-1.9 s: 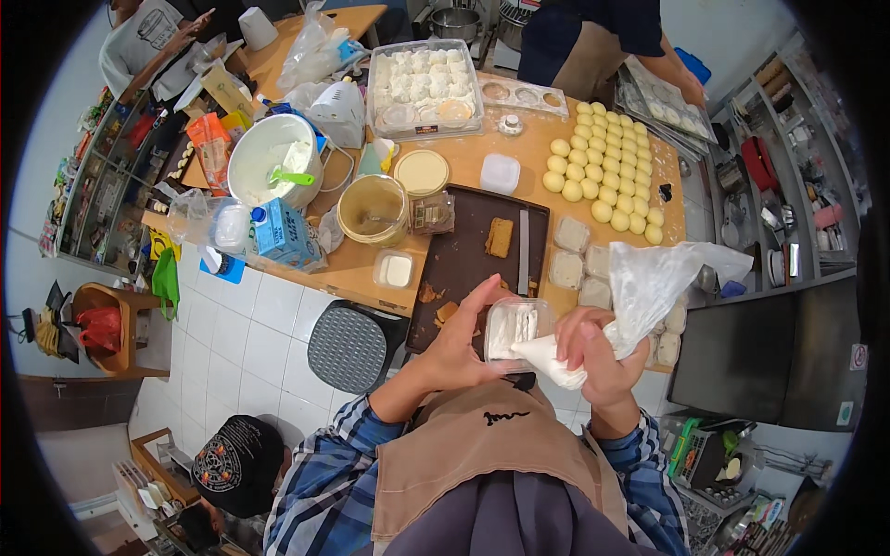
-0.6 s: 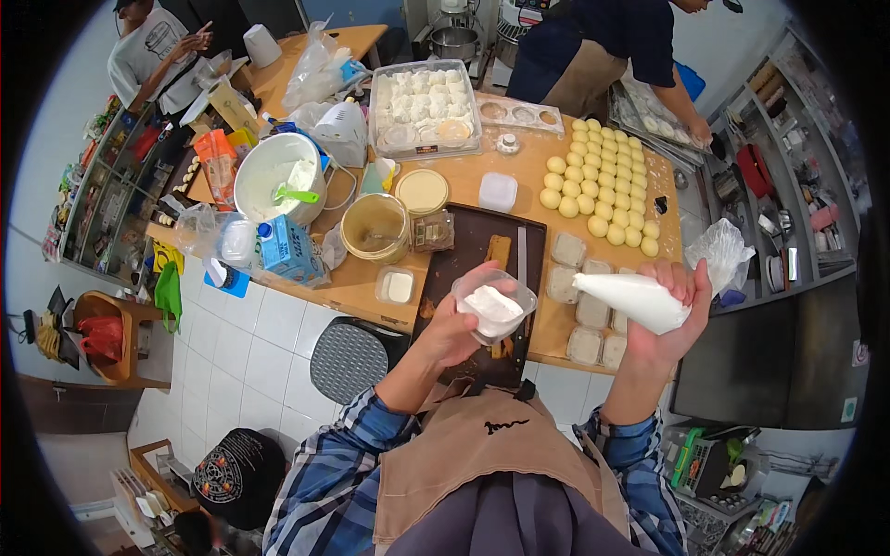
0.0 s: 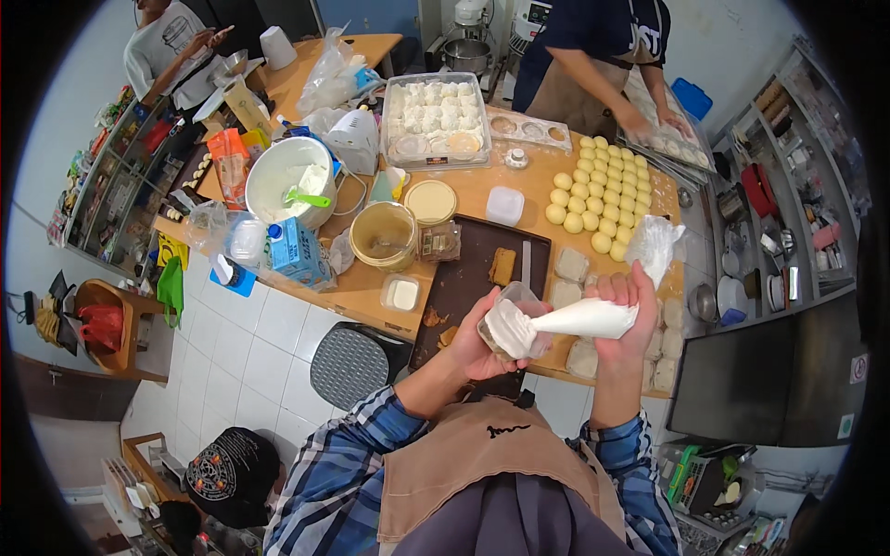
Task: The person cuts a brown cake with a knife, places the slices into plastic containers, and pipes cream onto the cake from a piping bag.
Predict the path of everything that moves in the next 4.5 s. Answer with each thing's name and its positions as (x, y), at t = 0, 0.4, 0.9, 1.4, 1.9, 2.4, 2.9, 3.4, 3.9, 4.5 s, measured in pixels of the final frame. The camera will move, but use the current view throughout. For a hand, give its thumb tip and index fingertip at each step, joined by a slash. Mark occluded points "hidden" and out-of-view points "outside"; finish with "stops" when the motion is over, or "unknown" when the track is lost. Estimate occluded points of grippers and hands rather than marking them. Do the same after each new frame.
piping bag of white cream: (604, 317) (601, 335) (594, 341) (597, 326) (598, 326) (597, 339) (598, 340) (604, 341) (605, 350) (604, 340)
clear square plastic container with cake and cream: (513, 327) (530, 335) (534, 338) (532, 342) (537, 349) (534, 348) (535, 351) (546, 350) stops
left hand: (489, 285)/(549, 304) (512, 287)/(563, 327) (520, 293)/(564, 334) (525, 295)/(564, 336) (532, 303)/(565, 341) (530, 303)/(562, 347) (532, 307)/(564, 350) (533, 308)/(566, 334) (523, 300)/(565, 314) (526, 320)/(562, 315)
right hand: (641, 265)/(638, 305) (626, 278)/(631, 314) (616, 281)/(623, 318) (624, 277)/(627, 312) (627, 278)/(629, 315) (622, 287)/(626, 324) (624, 288)/(627, 325) (630, 289)/(634, 327) stops

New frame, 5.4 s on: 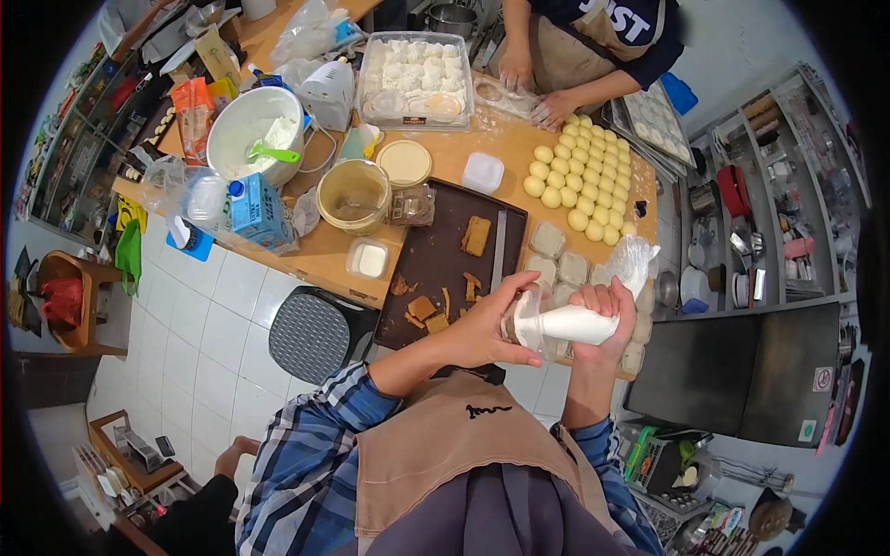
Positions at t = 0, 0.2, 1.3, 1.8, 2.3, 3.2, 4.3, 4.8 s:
piping bag of white cream: (588, 324) (591, 325) (585, 332) (583, 333) (586, 341) (590, 357) (583, 368) (603, 318)
clear square plastic container with cake and cream: (527, 320) (528, 317) (528, 322) (526, 328) (521, 331) (517, 333) (513, 333) (496, 323)
left hand: (537, 369)/(538, 275) (538, 366)/(537, 268) (536, 369)/(530, 265) (531, 375)/(536, 269) (521, 379)/(535, 276) (516, 384)/(536, 291) (513, 382)/(532, 294) (497, 370)/(504, 296)
right hand: (619, 279)/(618, 314) (622, 280)/(621, 315) (623, 285)/(621, 323) (620, 282)/(618, 320) (623, 287)/(619, 325) (616, 323)/(605, 353) (613, 329)/(600, 359) (650, 287)/(635, 318)

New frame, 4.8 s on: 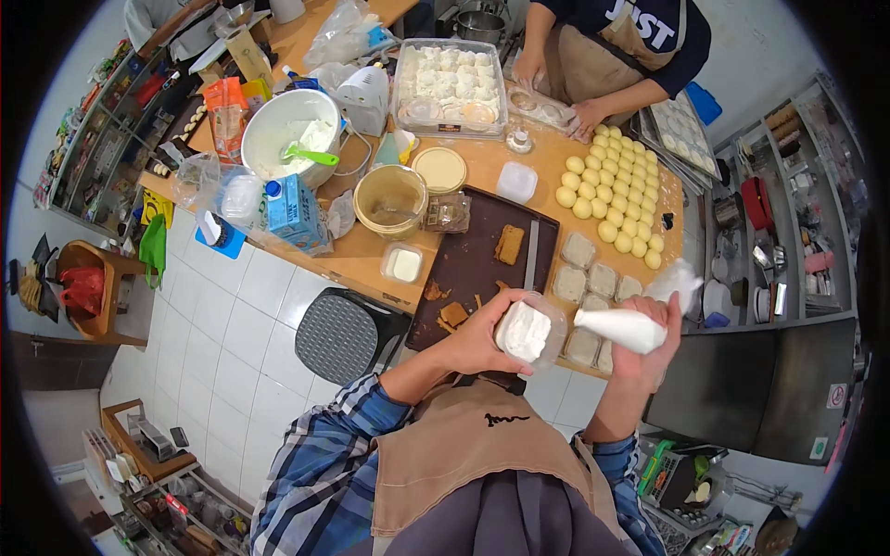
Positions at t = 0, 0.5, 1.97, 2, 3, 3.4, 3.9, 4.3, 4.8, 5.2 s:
piping bag of white cream: (633, 328) (521, 276) (347, 263) (349, 263) (342, 260) stops
clear square plastic container with cake and cream: (528, 331) (376, 298) (287, 325) (289, 322) (402, 280) (475, 272) (482, 245) (494, 246) stops
long knife with black handle: (531, 261) (531, 261) (531, 261) (531, 261) (531, 261) (531, 261) (531, 261) (528, 275) (524, 275) (534, 289)
left hand: (528, 376)/(537, 305) (409, 333)/(380, 290) (332, 345)/(297, 329) (333, 343)/(299, 326) (429, 319)/(407, 276) (476, 308)/(459, 258) (463, 285)/(446, 246) (513, 256)/(499, 235) (513, 254)/(496, 229) (513, 248)/(496, 230)
right hand: (677, 299)/(661, 328) (544, 263)/(534, 260) (349, 249)/(368, 241) (350, 249)/(370, 240) (470, 303)/(472, 304) (488, 290)/(486, 290) (511, 276)/(513, 275) (517, 323)/(527, 318) (507, 329)/(524, 314) (525, 331)/(528, 328)

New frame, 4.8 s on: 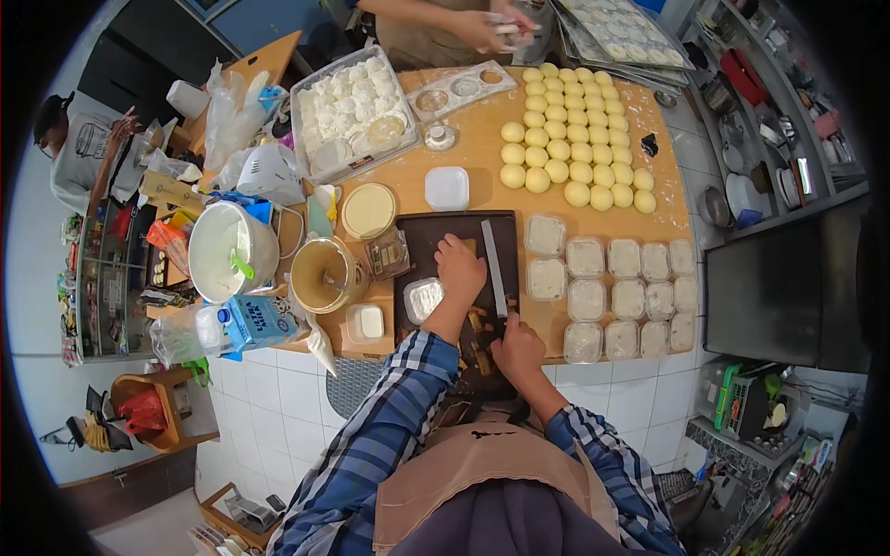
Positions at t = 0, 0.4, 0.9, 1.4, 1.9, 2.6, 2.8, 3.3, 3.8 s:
long knife with black handle: (496, 284) (512, 296) (511, 294) (509, 278) (511, 286) (507, 287) (510, 287) (500, 286) (499, 297)
rectangular slice of brown cake: (467, 249) (474, 259) (458, 256) (453, 259) (445, 265) (462, 280) (466, 283) stops
left hand: (483, 260)/(454, 242) (479, 255)/(455, 242) (448, 247)/(470, 245) (438, 240)/(466, 248) (438, 246)/(454, 255) (451, 259)/(479, 267) (456, 263)/(485, 271) stops
right hand: (501, 342)/(514, 321) (519, 339)/(524, 333) (525, 343)/(524, 339) (531, 345)/(537, 331) (534, 349)/(542, 334) (540, 346)/(548, 327) (540, 346)/(546, 321) (538, 342)/(541, 322) (543, 338)/(539, 326)

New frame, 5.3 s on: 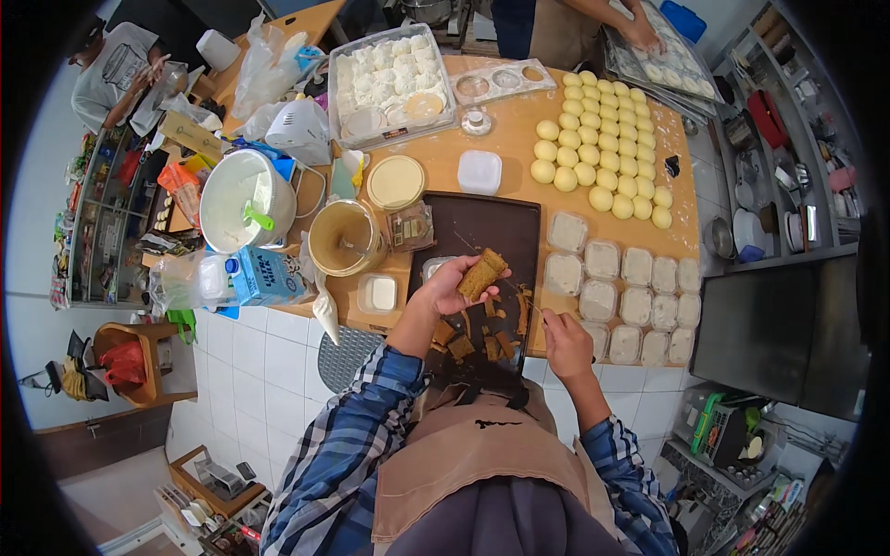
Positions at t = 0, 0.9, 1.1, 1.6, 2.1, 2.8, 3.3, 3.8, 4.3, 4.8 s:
long knife with black handle: (512, 285) (507, 282) (507, 283) (505, 274) (522, 270) (499, 263) stops
rectangular slice of brown cake: (481, 275) (478, 274) (479, 276) (476, 279) (467, 281) (469, 279) (465, 284) (453, 286) stops
left hand: (477, 255)/(502, 264) (473, 257)/(497, 262) (473, 259)/(497, 264) (471, 259)/(491, 270) (461, 259)/(483, 268) (451, 255)/(484, 257) (436, 262)/(477, 259) (427, 271)/(458, 262) (418, 272)/(438, 266) (420, 268)/(448, 267)
right hand: (547, 327)/(545, 313) (539, 323)/(538, 308) (538, 322)/(537, 307) (534, 321)/(536, 304) (524, 326)/(535, 307) (499, 294)/(499, 286) (477, 294)/(478, 284) (466, 288)/(466, 282) (451, 283)/(454, 278) (454, 281)/(455, 273)

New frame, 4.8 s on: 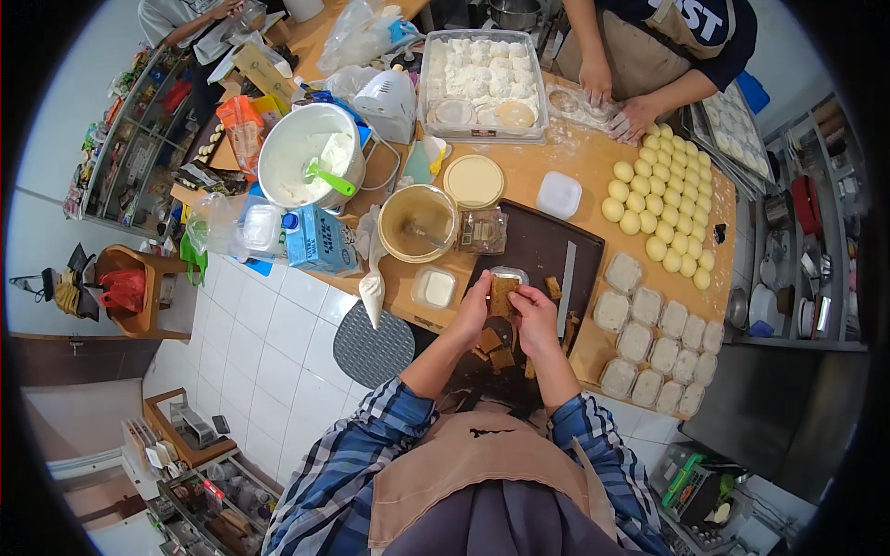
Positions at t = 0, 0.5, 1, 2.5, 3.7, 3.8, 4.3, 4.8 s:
left hand: (484, 272)/(508, 278) (490, 306)/(481, 267) (493, 310)/(490, 270) (495, 304)/(496, 277) (493, 306)/(494, 281) (492, 303)/(495, 282) (494, 305)/(495, 280) (499, 307)/(493, 280)
right hand: (512, 293)/(512, 286) (515, 288)/(519, 283) (508, 287)/(511, 282) (516, 294)/(521, 276) (530, 300)/(530, 287) (531, 302)/(530, 290) (521, 311)/(521, 291) (519, 311)/(515, 300)

